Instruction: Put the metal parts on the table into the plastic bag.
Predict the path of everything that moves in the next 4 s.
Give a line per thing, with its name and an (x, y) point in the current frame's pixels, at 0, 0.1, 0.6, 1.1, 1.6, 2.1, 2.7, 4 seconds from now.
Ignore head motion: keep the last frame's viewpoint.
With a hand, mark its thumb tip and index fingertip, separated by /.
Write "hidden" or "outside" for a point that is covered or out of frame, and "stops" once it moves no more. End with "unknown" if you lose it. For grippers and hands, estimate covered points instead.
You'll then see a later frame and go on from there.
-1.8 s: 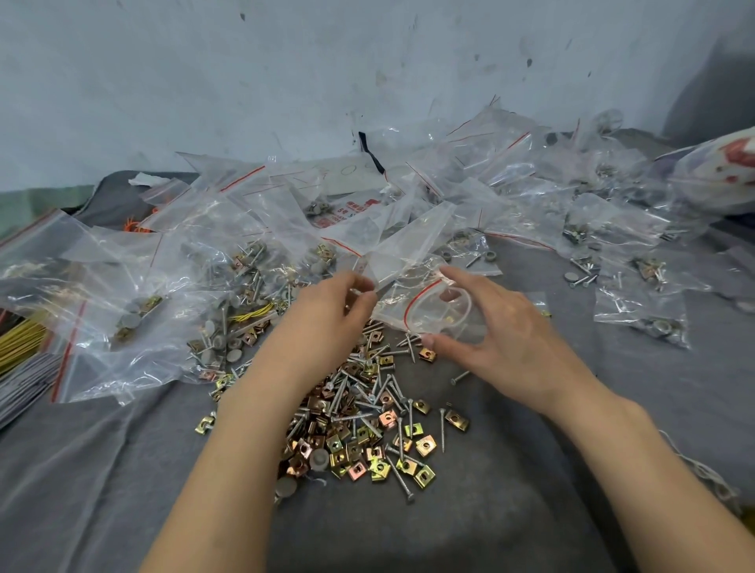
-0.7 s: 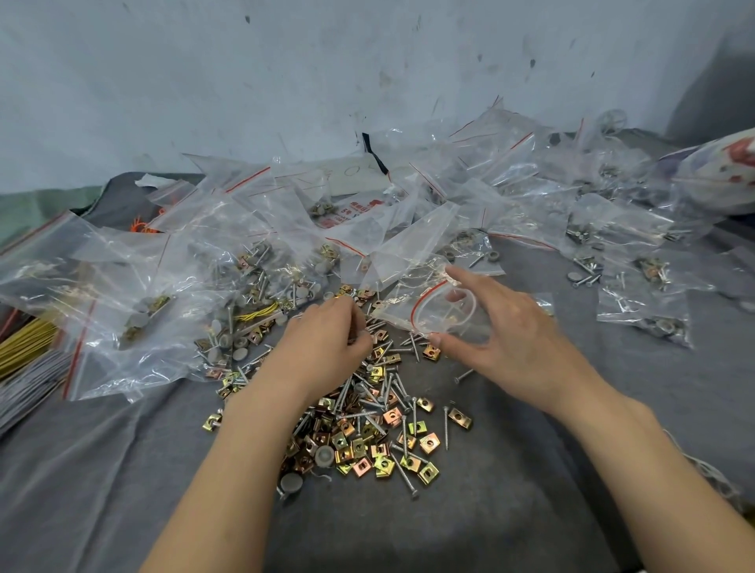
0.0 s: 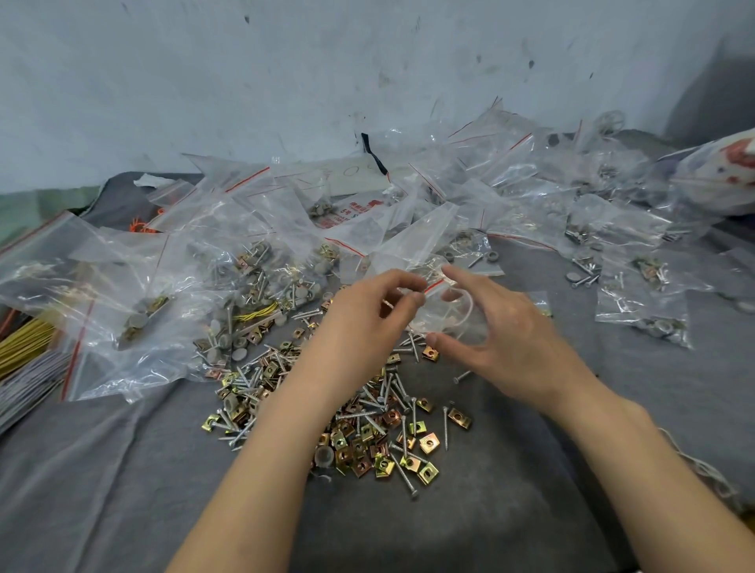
silver nail: (408, 291) (424, 296) hidden hidden hidden hidden hidden hidden
left hand: (420, 292)/(431, 287) (434, 299)/(449, 292) (367, 280)/(370, 262) (347, 321)/(345, 309) (346, 315)/(343, 318) (411, 294)/(409, 293) (425, 281)/(428, 256) (334, 345)/(341, 332)
right hand: (428, 338)/(441, 264) (429, 337)/(442, 265) (434, 334)/(445, 265) (434, 335)/(445, 265) (434, 333)/(446, 264) (434, 334)/(445, 265) (435, 331)/(448, 262) (440, 327)/(453, 261)

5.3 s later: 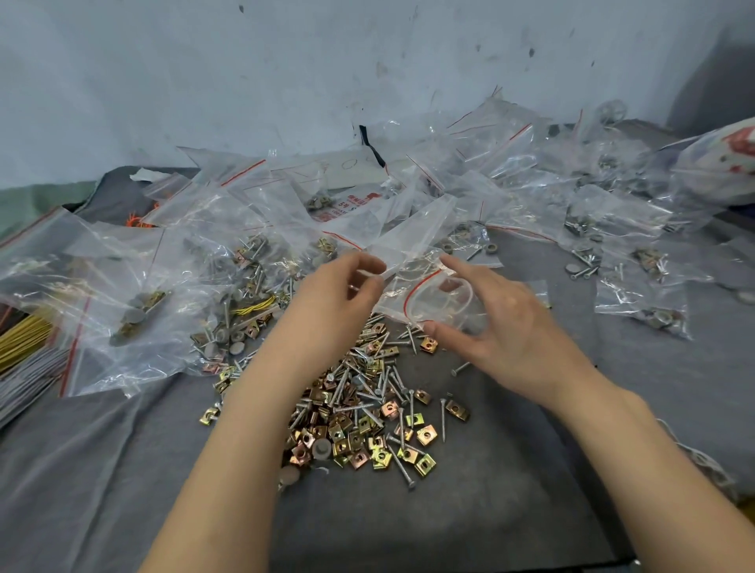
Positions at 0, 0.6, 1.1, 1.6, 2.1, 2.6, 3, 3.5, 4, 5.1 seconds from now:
clear zip bag with red seal: (445, 304) (444, 303) (444, 305) (446, 303) (448, 302) (445, 302) (446, 309) (444, 307) (445, 304) (510, 271)
silver nail: hidden hidden hidden hidden hidden (365, 305) (415, 298) hidden hidden hidden
left hand: (383, 273)/(389, 266) (363, 361)/(371, 364) (367, 371)/(361, 358) (371, 366)/(363, 354) (360, 347)/(358, 345) (371, 305)/(375, 310) (418, 297)/(426, 284) (387, 281)/(393, 265) (335, 332)/(346, 322) (335, 355)/(337, 348)
right hand: (429, 323)/(440, 256) (427, 324)/(439, 253) (429, 325)/(442, 254) (430, 324)/(443, 253) (432, 322)/(444, 253) (429, 325)/(441, 253) (422, 333)/(436, 257) (426, 330)/(440, 254) (428, 329)/(441, 257) (521, 229)/(519, 214)

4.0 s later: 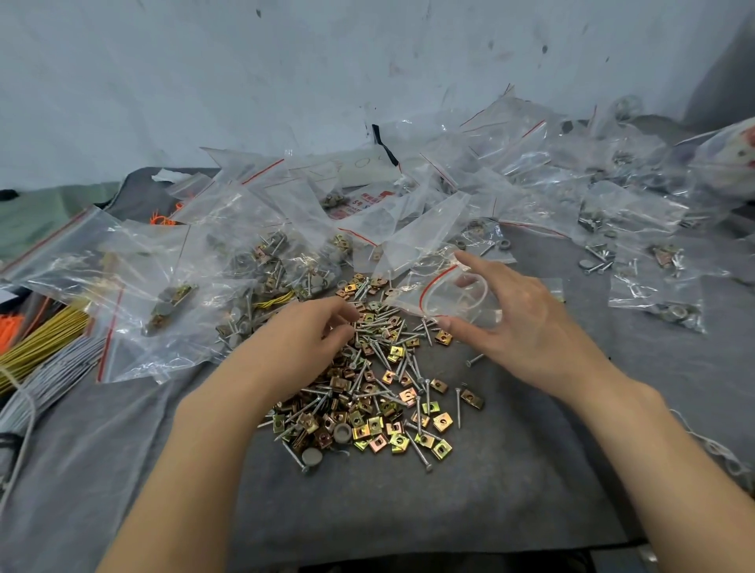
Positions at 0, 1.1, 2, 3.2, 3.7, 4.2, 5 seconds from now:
clear zip bag with red seal: (460, 297) (524, 264) (453, 282) (436, 291) stops
left hand: (353, 323)/(364, 314) (353, 346)/(354, 340) (360, 331)/(364, 309) (329, 294)/(324, 294) (262, 338)/(256, 345) (288, 336)/(280, 343) (298, 341)/(295, 329)
right hand: (444, 319)/(456, 251) (536, 223)/(534, 209) (432, 294)/(447, 228) (414, 307)/(430, 240) stops

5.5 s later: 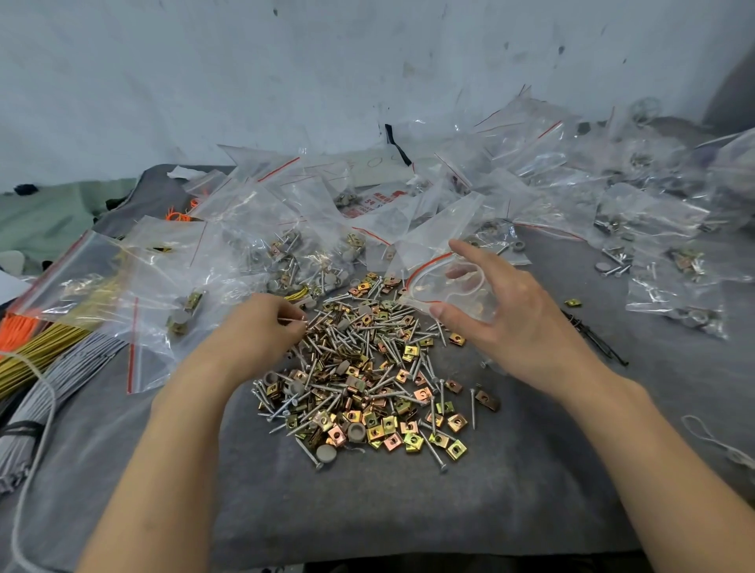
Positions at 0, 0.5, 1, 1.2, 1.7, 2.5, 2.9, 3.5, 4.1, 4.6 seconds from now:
clear zip bag with red seal: (452, 288) (451, 288) (454, 289) (451, 291) (451, 294) (449, 291) (452, 289) (454, 289) (497, 265) (509, 271)
silver nail: (300, 320) (331, 302) (335, 305) (330, 290) (427, 286) hidden hidden hidden hidden hidden
left hand: (304, 317)/(306, 318) (340, 301)/(343, 300) (331, 300)/(339, 313) (331, 289)/(335, 301) (416, 283)/(431, 271) (381, 306)/(391, 301) (385, 351)/(410, 330) (392, 333)/(390, 331) (389, 324)/(389, 329) (391, 318)/(391, 319)
right hand: (437, 305)/(448, 239) (434, 308)/(447, 242) (435, 307)/(450, 240) (434, 310)/(447, 242) (424, 319)/(441, 242) (430, 314)/(446, 241) (435, 310)/(449, 237) (439, 309)/(450, 237) (471, 263)/(492, 207) (490, 248)/(508, 193)

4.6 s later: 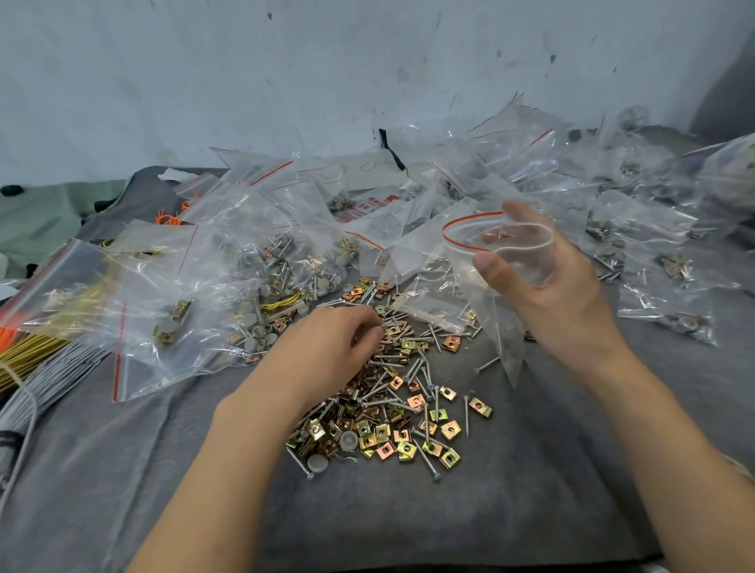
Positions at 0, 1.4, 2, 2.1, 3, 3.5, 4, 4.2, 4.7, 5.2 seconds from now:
clear zip bag with red seal: (503, 278) (433, 291) (435, 289) stops
silver nail: hidden hidden hidden hidden (351, 288) (354, 274) (377, 276) (405, 282) hidden hidden
left hand: (384, 324)/(384, 324) (368, 259)/(379, 241) (357, 325)/(363, 320) (358, 326)/(362, 323) (351, 286)/(342, 306) (351, 269)/(352, 284) (358, 260)/(368, 268) (387, 264)/(397, 268) (396, 250)/(406, 241) (356, 295)/(363, 293)
right hand: (484, 254)/(502, 200) (409, 310)/(426, 238) (416, 307)/(434, 235) (417, 306)/(433, 235) (418, 305)/(434, 235) (417, 309)/(433, 238) (416, 309)/(433, 239) (414, 309)/(432, 238) (419, 307)/(435, 236) (422, 306)/(438, 236)

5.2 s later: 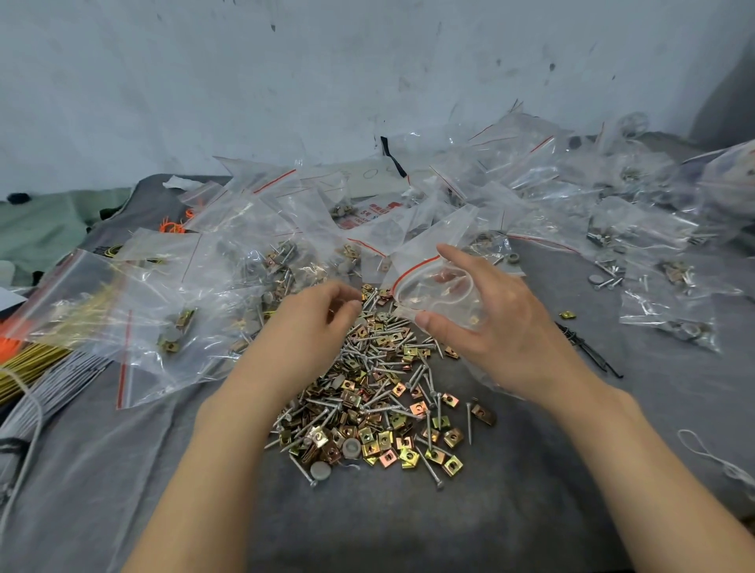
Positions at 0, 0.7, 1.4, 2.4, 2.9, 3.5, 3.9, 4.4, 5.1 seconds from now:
clear zip bag with red seal: (441, 298) (444, 296) (443, 295) (445, 295) (479, 279) (480, 286) (458, 292) (465, 289) (471, 290)
silver nail: hidden hidden hidden (360, 291) (362, 262) (366, 252) (395, 257) hidden hidden
left hand: (358, 302)/(365, 300) (383, 350)/(383, 346) (382, 348)/(382, 344) (345, 295)/(370, 289) (362, 259)/(376, 265) (354, 241)/(364, 249) (379, 248)/(387, 242) (413, 256)/(424, 253) (448, 283)/(456, 300)
right hand: (424, 314)/(439, 243) (426, 312)/(441, 243) (425, 310)/(441, 242) (426, 310)/(441, 243) (459, 267)/(474, 213) (460, 272)/(476, 210) (432, 291)/(449, 221) (435, 290)/(454, 220) (440, 291)/(457, 222)

